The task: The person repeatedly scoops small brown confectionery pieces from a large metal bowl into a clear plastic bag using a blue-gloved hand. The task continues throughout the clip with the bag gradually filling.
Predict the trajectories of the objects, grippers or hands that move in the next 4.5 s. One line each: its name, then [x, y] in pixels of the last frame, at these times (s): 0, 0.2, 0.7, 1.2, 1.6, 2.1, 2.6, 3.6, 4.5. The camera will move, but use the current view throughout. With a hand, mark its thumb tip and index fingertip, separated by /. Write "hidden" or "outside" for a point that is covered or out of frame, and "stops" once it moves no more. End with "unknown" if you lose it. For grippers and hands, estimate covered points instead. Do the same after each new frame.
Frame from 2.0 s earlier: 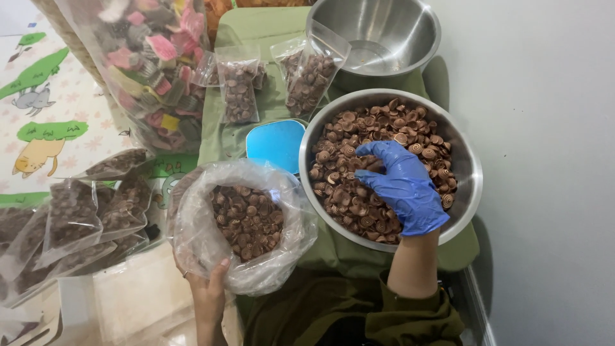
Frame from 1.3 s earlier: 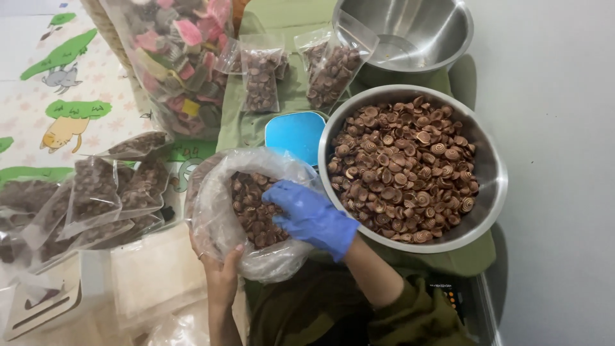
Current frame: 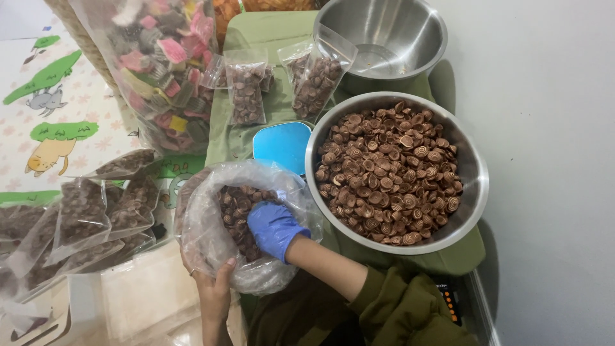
right hand: [262, 222]/[263, 224] [260, 232]/[260, 219] [257, 247]/[259, 223] [257, 250]/[256, 221] [257, 241]/[260, 222] [252, 257]/[249, 218] [255, 249]/[250, 232] [283, 195]/[279, 189] [343, 164]/[336, 147]

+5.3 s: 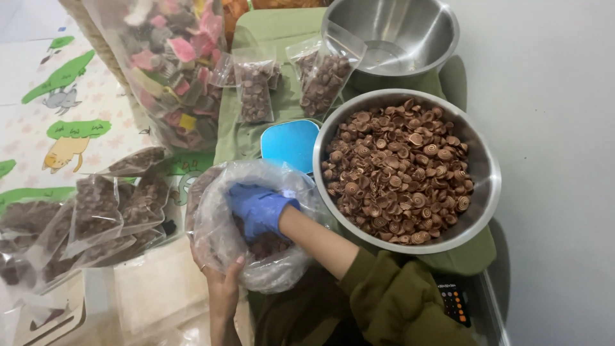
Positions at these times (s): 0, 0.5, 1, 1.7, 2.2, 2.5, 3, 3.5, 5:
right hand: [251, 248]/[230, 205] [238, 245]/[220, 200] [264, 230]/[254, 220] [263, 261]/[233, 218] [260, 257]/[240, 215] [267, 242]/[252, 231] [253, 237]/[252, 227] [266, 228]/[255, 223] [246, 233]/[243, 222]

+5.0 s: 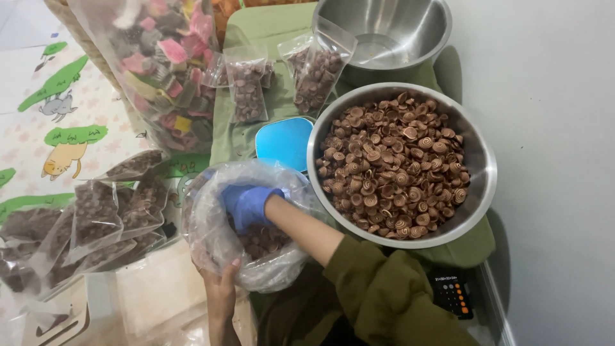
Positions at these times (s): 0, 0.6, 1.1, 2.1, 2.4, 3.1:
left hand: [234, 259]/[198, 240] [234, 260]/[194, 242] [233, 261]/[203, 241] [234, 282]/[188, 260] [237, 260]/[188, 237] [249, 245]/[186, 226]
right hand: [243, 234]/[240, 223] [256, 234]/[237, 216] [218, 223]/[221, 210] [255, 278]/[227, 230] [259, 284]/[228, 235] [255, 259]/[238, 232]

